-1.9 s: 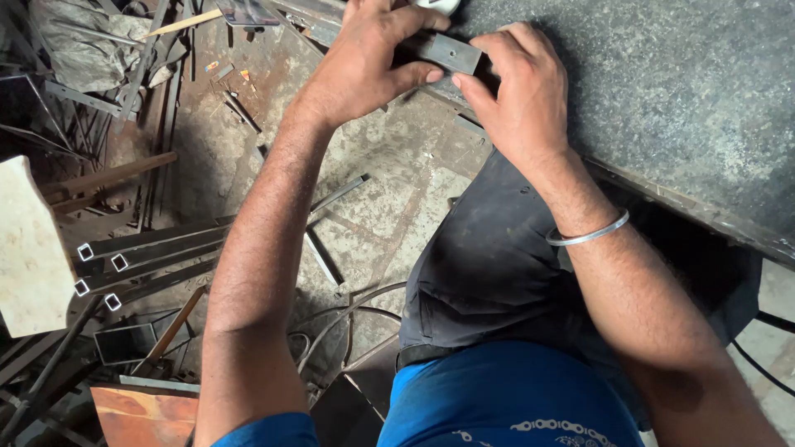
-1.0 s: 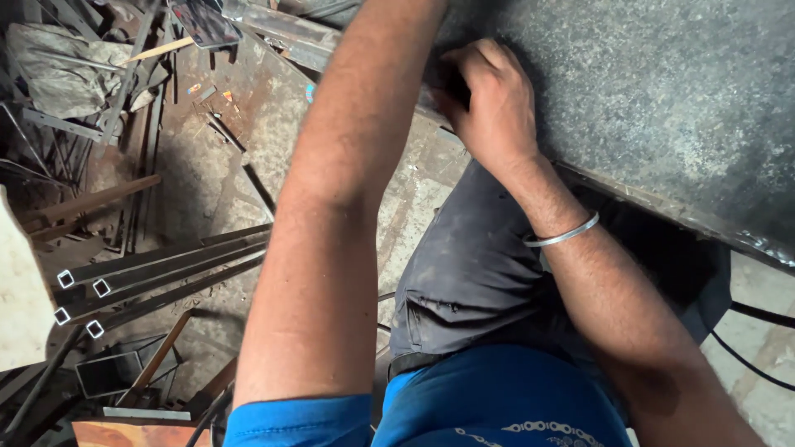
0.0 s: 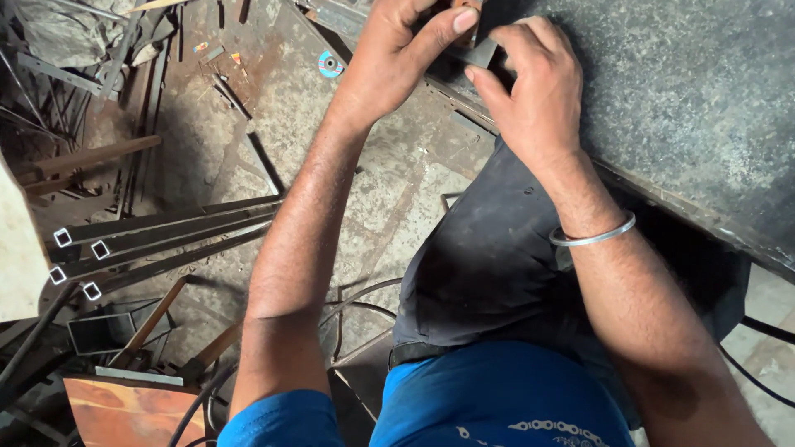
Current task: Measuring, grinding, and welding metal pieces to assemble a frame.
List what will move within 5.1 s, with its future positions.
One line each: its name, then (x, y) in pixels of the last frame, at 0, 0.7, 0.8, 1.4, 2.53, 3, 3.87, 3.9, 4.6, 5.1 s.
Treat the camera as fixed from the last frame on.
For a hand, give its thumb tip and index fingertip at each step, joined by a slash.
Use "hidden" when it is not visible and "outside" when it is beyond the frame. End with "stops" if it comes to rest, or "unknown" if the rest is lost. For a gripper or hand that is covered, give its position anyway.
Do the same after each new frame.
rusty metal bracket with holes: (466, 20) (480, 20) (482, 20) hidden hidden hidden hidden hidden hidden hidden
gray square metal tube: (472, 51) (481, 50) (482, 49) (485, 53) (491, 52) (502, 45) (512, 42) (512, 42) (519, 43) (525, 44)
left hand: (472, 16)/(464, 24) (478, 25)/(483, 17) (479, 25)/(484, 20) (485, 28)/(495, 25) (473, 28)/(482, 29) (479, 28)/(484, 28) (485, 22)/(488, 26) (486, 21)/(489, 24) (489, 24)/(488, 32) (493, 25)/(493, 29)
right hand: (475, 76)/(494, 46) (480, 75)/(500, 47) (477, 76)/(502, 43) (461, 52)/(482, 27) (454, 55)/(472, 44) (482, 78)/(506, 40) (473, 57)/(489, 30) (472, 55)/(489, 30) unknown

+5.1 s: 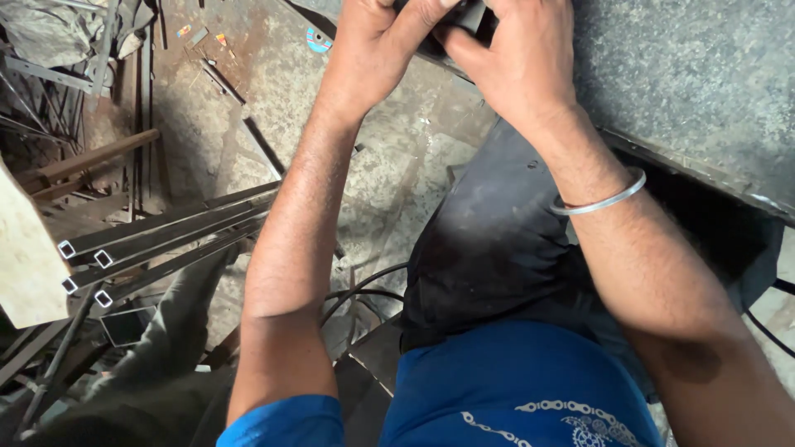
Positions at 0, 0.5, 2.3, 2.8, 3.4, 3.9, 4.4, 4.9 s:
rusty metal bracket with holes: hidden outside hidden outside (471, 12) (473, 20) stops
MIG welding torch: hidden hidden hidden hidden (708, 179) (644, 174) stops
gray square metal tube: (466, 16) (460, 21) hidden (487, 75) stops
left hand: outside outside (463, 26)/(457, 12) (481, 4)/outside (478, 41)/(481, 13) (481, 45)/(481, 19) stops
right hand: (450, 32)/(461, 8) (462, 65)/(485, 8) unknown

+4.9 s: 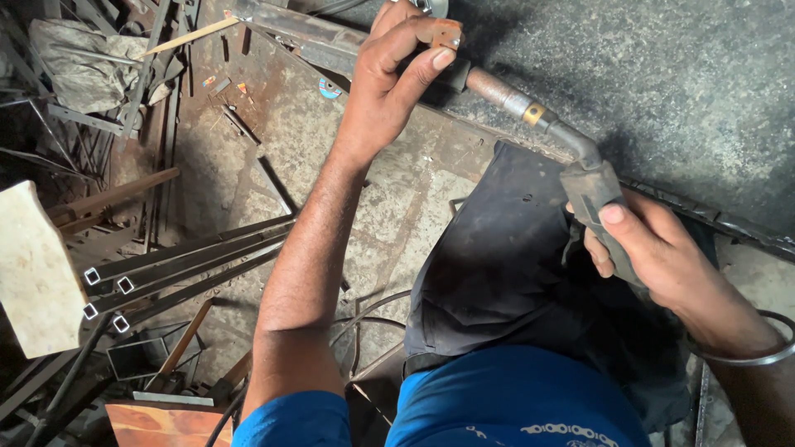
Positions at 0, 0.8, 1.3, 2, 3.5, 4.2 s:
rusty metal bracket with holes: (446, 34) (444, 37) (436, 39) (467, 28) stops
MIG welding torch: (590, 184) (690, 135) (483, 275) (490, 284) stops
gray square metal tube: (452, 73) (452, 73) (452, 73) (446, 86) (460, 84) (457, 93)
left hand: (453, 57)/(453, 36) (444, 59)/(445, 39) (435, 57)/(439, 38) (459, 46)/(460, 48) (464, 45)/(477, 15) (466, 62)/(475, 28)
right hand: (603, 207)/(570, 213) (684, 181)/(689, 145) (500, 305)/(496, 261) (456, 94)/(468, 64) (463, 89)/(477, 61) (462, 107)/(485, 64)

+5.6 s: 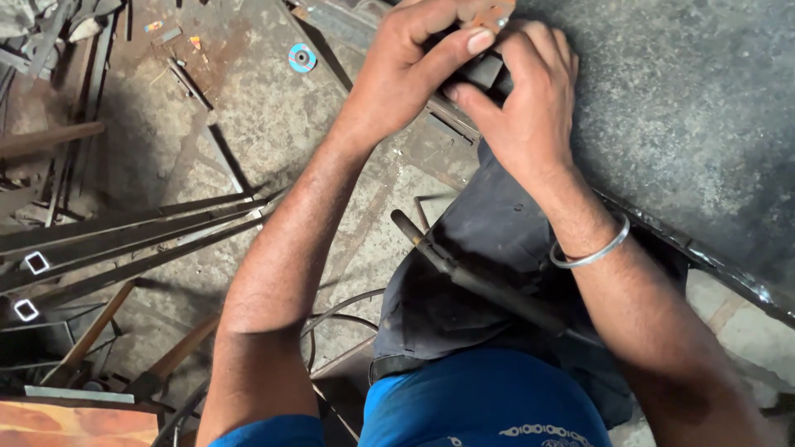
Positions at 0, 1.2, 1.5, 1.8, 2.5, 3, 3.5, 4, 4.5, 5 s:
gray square metal tube: (481, 68) (479, 67) (483, 65) (492, 65) (487, 68) (487, 68) (487, 68) (493, 64) (496, 65) (501, 62)
left hand: (484, 35)/(495, 11) (485, 37)/(496, 6) (487, 40)/(495, 11) (493, 41)/(503, 15) (492, 46)/(498, 22) (491, 45)/(497, 30) (496, 40)/(501, 25) stops
right hand: (457, 92)/(486, 43) (460, 70)/(478, 25) (490, 107)/(515, 64) (482, 92)/(506, 60) (498, 132)/(532, 85) (472, 128)/(514, 71) (479, 121)/(540, 53) (489, 91)/(512, 56) (488, 93)/(511, 61) (517, 95)/(540, 57)

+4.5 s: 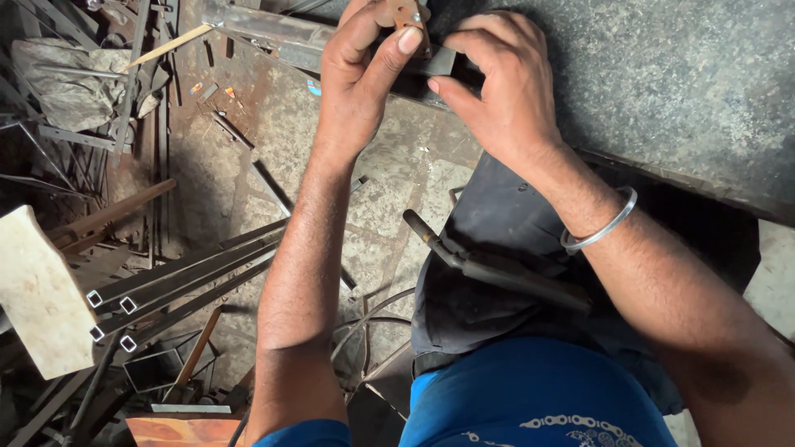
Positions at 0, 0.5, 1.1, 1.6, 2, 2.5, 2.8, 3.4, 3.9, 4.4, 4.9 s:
rusty metal bracket with holes: (409, 15) (400, 9) (420, 17) (424, 23) hidden hidden hidden (365, 69) (361, 91) (348, 107) (372, 36)
gray square metal tube: (434, 60) (431, 58) (440, 56) (439, 58) (440, 60) (441, 54) (433, 57) hidden hidden hidden (392, 84)
left hand: (414, 36)/(417, 24) (410, 30)/(415, 21) (421, 25)/(420, 25) (423, 26)/(423, 30) (423, 26)/(424, 26) (421, 27)/(427, 33) (412, 31)/(420, 35) (375, 85)/(373, 97) (365, 101)/(369, 110) (354, 117)/(358, 119) (379, 57)/(379, 49)
right hand: (442, 86)/(452, 50) (465, 82)/(473, 39) (467, 69)/(482, 32) (465, 70)/(483, 35) (463, 83)/(460, 37) (448, 83)/(458, 50) (437, 86)/(452, 52) (386, 118)/(399, 93) (391, 142)/(402, 120) (382, 152)/(391, 133) (390, 94)/(395, 62)

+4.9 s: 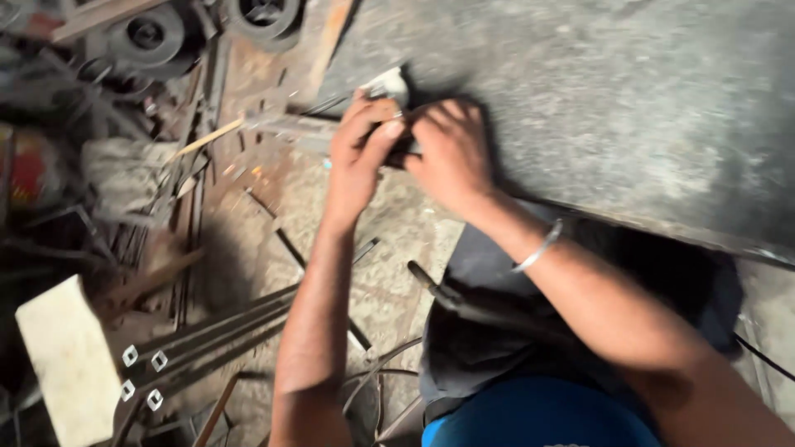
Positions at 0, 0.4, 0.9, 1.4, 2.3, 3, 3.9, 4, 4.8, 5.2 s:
rusty metal bracket with holes: (389, 110) (391, 108) (391, 108) (384, 105) (405, 115) (405, 116) (401, 114) stops
MIG welding torch: (475, 312) (475, 312) (475, 312) (494, 301) (570, 213) stops
left hand: (394, 125)/(393, 120) (398, 122)/(400, 113) (398, 121)/(400, 112) (396, 120)/(396, 113) (413, 129)/(415, 119) stops
right hand: (401, 153)/(406, 129) (398, 148)/(410, 126) (450, 223)/(470, 172) (504, 328)/(517, 291) (582, 231)/(563, 248) (574, 230)/(559, 249) (581, 227)/(556, 241) (580, 229)/(563, 253) (576, 230)/(557, 247) (582, 228)/(564, 248)

